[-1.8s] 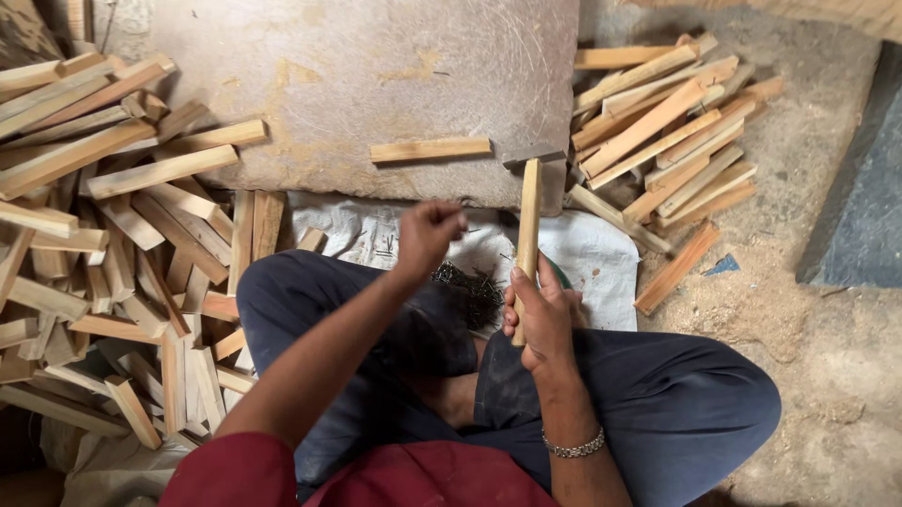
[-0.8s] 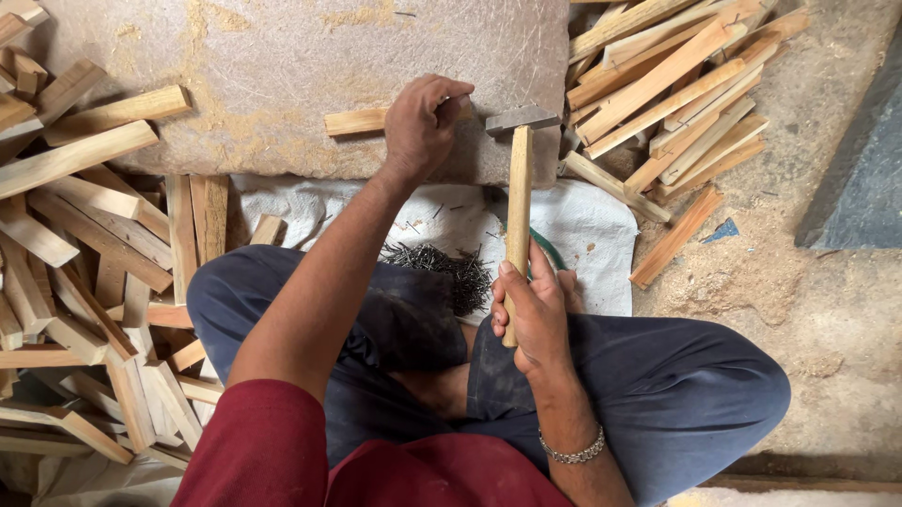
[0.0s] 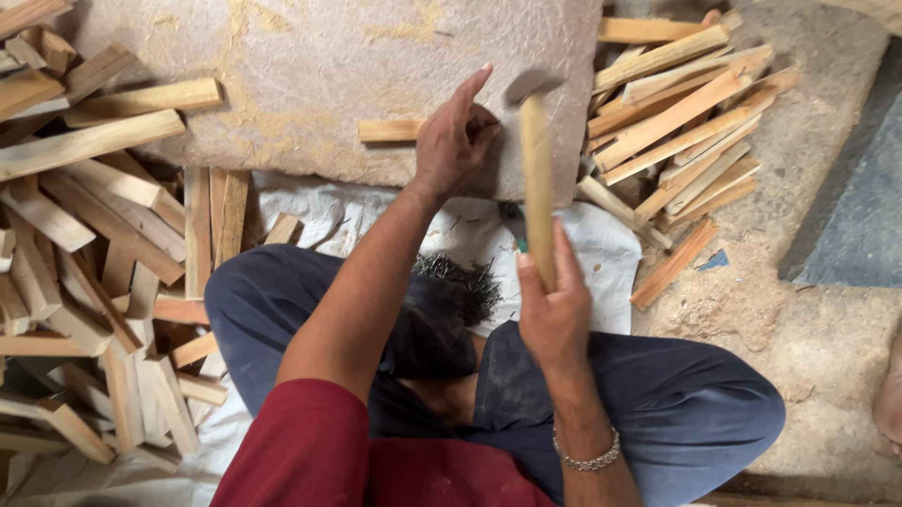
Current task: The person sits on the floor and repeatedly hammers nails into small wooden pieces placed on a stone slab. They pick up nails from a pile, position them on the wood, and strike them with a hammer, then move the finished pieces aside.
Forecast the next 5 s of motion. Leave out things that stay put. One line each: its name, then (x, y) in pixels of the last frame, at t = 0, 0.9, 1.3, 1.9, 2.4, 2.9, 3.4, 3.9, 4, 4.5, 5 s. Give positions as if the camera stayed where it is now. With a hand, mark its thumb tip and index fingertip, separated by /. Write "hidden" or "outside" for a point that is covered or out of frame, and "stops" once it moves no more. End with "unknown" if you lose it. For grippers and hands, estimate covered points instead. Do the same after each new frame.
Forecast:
wooden-handled hammer: (537, 190) (530, 196) (543, 233) (543, 238) (543, 235) (533, 198) (537, 214) stops
light wooden stick: (426, 131) (430, 129) (429, 129) (396, 134) (430, 126) (436, 130) (436, 130) (436, 130) (436, 130) (432, 131) (426, 132)
left hand: (496, 131)/(485, 69) (470, 129)/(472, 62) (471, 116)/(497, 78) (355, 119)/(321, 114) (448, 121)/(448, 126) (481, 301)/(481, 277) (491, 280)/(487, 279) (466, 250)/(469, 241) (463, 238)/(467, 226) (476, 122)/(479, 122) (483, 117)/(488, 112)
right hand: (523, 258)/(555, 221) (511, 259)/(543, 227) (515, 283)/(525, 257) (517, 279)/(519, 261) (517, 280)/(520, 258) (512, 248)/(541, 217) (518, 261)/(535, 229) (513, 262)/(528, 234) stops

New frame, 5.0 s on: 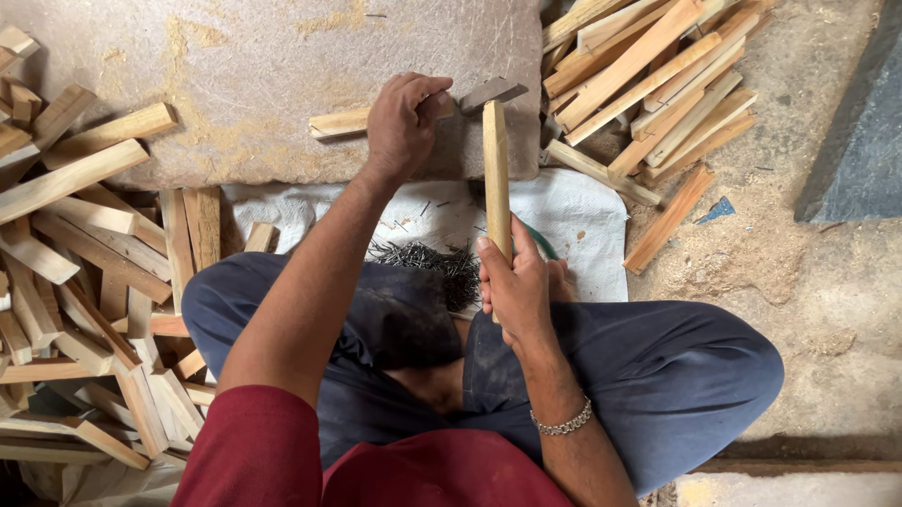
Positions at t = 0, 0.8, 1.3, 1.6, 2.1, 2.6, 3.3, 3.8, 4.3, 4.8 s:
wooden-handled hammer: (496, 183) (507, 152) (506, 146) (509, 142) (503, 152) (502, 221) (499, 236) (498, 213) (493, 214) (511, 215)
light wooden stick: (381, 118) (384, 119) (387, 119) (387, 120) (394, 117) (390, 112) (677, 13) (715, 155) stops
pale wooden stick: (203, 228) (203, 228) (203, 228) (203, 228) (203, 228) (203, 228) (203, 228) (198, 220) (155, 208) (413, 106)
left hand: (440, 93)/(445, 87) (456, 103)/(429, 44) (459, 107)/(421, 38) (450, 105)/(412, 36) (431, 109)/(413, 37) (429, 99)/(417, 42) (631, 156)/(639, 62) (253, 230)/(205, 218) (189, 185)/(195, 187) (426, 94)/(437, 84)
right hand: (480, 241)/(496, 210) (492, 234)/(523, 189) (487, 235)/(526, 191) (500, 230)/(537, 189) (484, 229)/(520, 191) (490, 262)/(485, 251) (498, 243)/(480, 265) (495, 245)/(486, 223) (489, 251)/(479, 236) (483, 263)/(492, 237)

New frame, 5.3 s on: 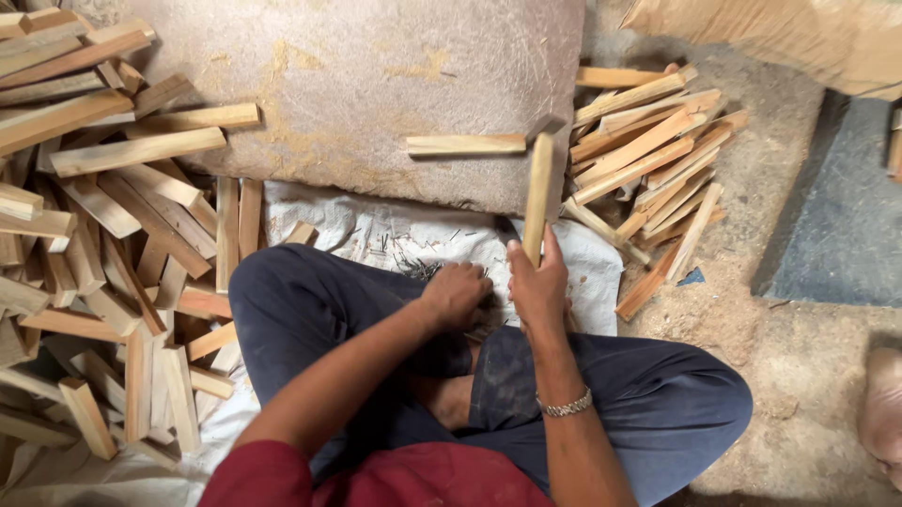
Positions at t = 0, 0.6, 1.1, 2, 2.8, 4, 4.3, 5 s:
wooden-handled hammer: (536, 204) (532, 231) (529, 232) (530, 237) (535, 220) (534, 208) (530, 213) (545, 234)
pale wooden stick: (465, 145) (465, 145) (465, 145) (449, 148) (445, 146) (445, 145) (446, 145) (501, 113)
left hand: (477, 312)/(481, 293) (486, 302)/(482, 295) (470, 260)/(469, 259) (487, 148)/(491, 150) (494, 159)/(498, 130) (478, 149)/(474, 91) (478, 152)/(477, 95) (492, 91)/(501, 65)
right hand: (510, 244)/(535, 218) (513, 269)/(525, 247) (511, 269)/(517, 247) (512, 273)/(518, 253) (518, 268)/(554, 238) (511, 269)/(538, 241) (508, 266)/(542, 235) (518, 270)/(546, 245)

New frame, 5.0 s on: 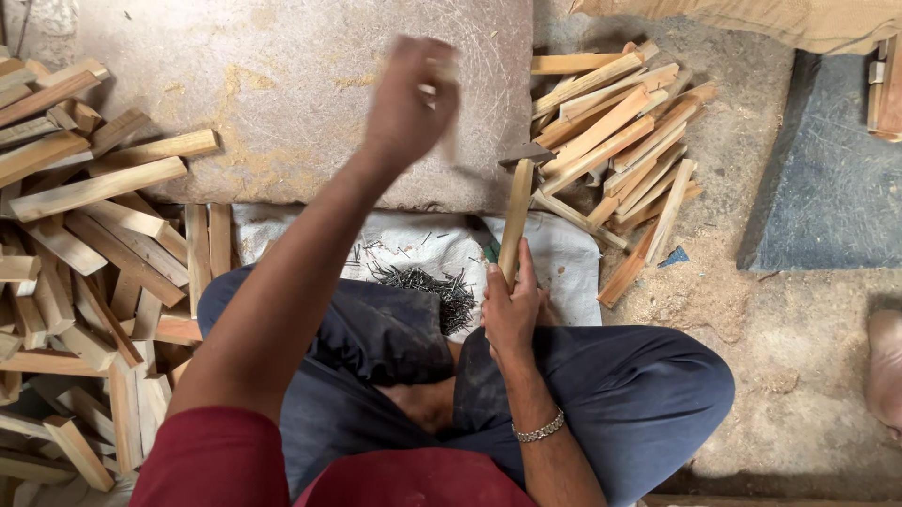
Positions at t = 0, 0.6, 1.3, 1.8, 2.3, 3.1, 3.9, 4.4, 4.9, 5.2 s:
wooden-handled hammer: (514, 228) (512, 224) (481, 212) (493, 223) (494, 223) (491, 222) (491, 220) (488, 195) (513, 178) (486, 214)
pale wooden stick: (445, 113) (395, 163) stops
small dark nail: hidden hidden hidden (445, 276) (446, 276) hidden hidden (452, 156) hidden hidden
left hand: (442, 91)/(447, 64) (431, 245)/(426, 227) (459, 282)/(456, 282) (440, 272)/(444, 262) (442, 277)/(441, 262) (434, 151)/(444, 147) (446, 156)/(453, 149) (453, 163)/(431, 109) (439, 159)/(421, 106) (431, 156)/(419, 103)
right hand: (490, 268)/(518, 239) (487, 266)/(517, 236) (472, 262)/(497, 228) (476, 266)/(503, 233) (476, 265)/(505, 233) (473, 270)/(501, 239) (480, 270)/(511, 233) (481, 259)/(503, 223) (495, 268)/(526, 234) (478, 267)/(499, 231)

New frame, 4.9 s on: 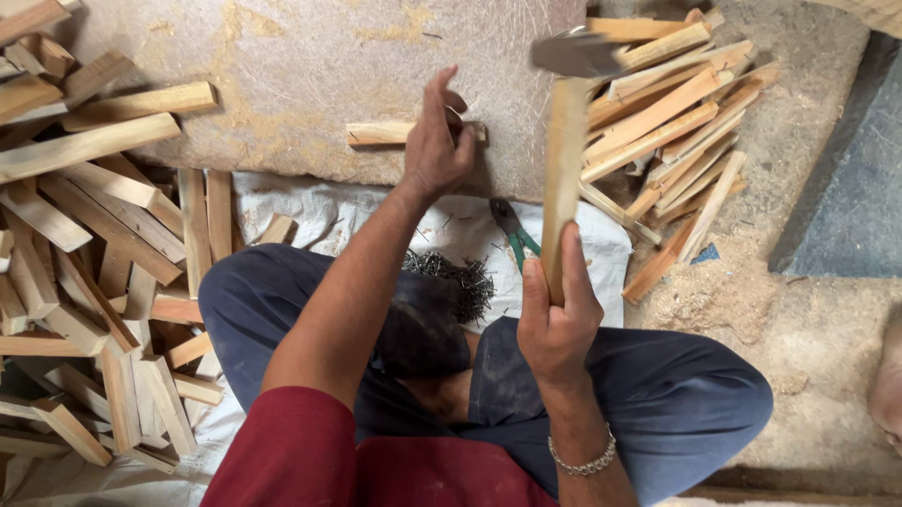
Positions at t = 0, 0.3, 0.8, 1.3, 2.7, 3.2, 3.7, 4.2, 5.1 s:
wooden-handled hammer: (562, 169) (517, 200) (509, 241) (504, 253) (514, 237) (533, 225) (541, 210) (539, 217) (523, 209)
pale wooden stick: (416, 134) (416, 132) (416, 126) (727, 110) (709, 152) stops
reddish wooden stick: (220, 213) (220, 213) (220, 213) (220, 213) (365, 100) (448, 125) (436, 128) stops
left hand: (464, 129)/(451, 69) (457, 126)/(449, 64) (404, 126)/(418, 98) (631, 169)/(640, 111) (365, 90)/(374, 83) (450, 136)/(448, 136) (477, 287)/(474, 278) (471, 299)/(467, 281) (451, 238)/(453, 227)
right hand: (533, 268)/(571, 233) (504, 257)/(530, 220) (497, 277)/(510, 245) (498, 267)/(513, 237) (501, 270)/(514, 239) (504, 271)/(537, 240) (519, 255)/(553, 220) (518, 261)/(547, 225) (501, 251)/(540, 219)

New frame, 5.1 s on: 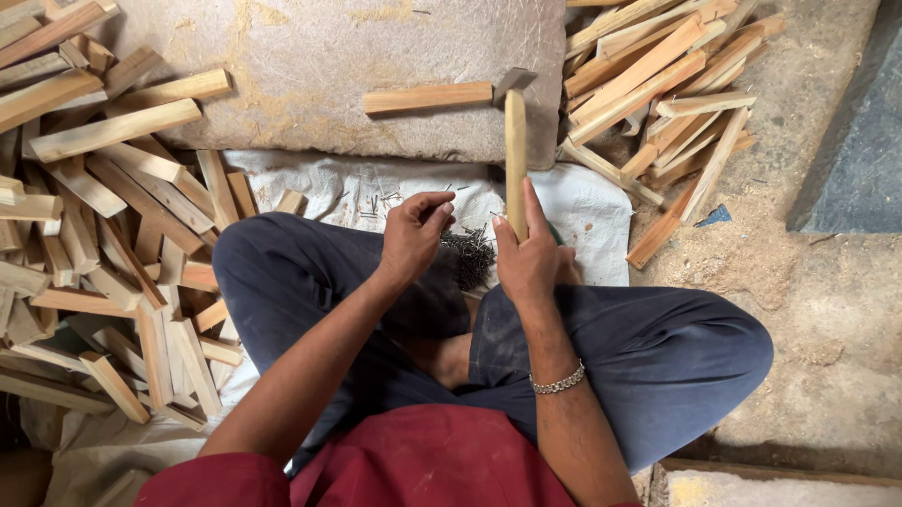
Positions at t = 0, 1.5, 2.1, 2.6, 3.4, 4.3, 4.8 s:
wooden-handled hammer: (514, 169) (522, 178) (513, 152) (526, 143) (514, 158) (537, 172) (537, 171)
small dark nail: (447, 190) hidden (484, 90) (488, 93) hidden hidden hidden
left hand: (451, 207)/(453, 197) (479, 87)/(476, 83) (488, 96)/(469, 33) (492, 97)/(466, 28) (466, 94)/(452, 25) (382, 98)/(363, 98) (435, 114)/(434, 70)
right hand: (496, 213)/(531, 177) (504, 224)/(532, 195) (503, 211)/(528, 173) (513, 208)/(540, 172) (504, 220)/(527, 180) (513, 221)/(546, 187) (514, 222)/(546, 188)

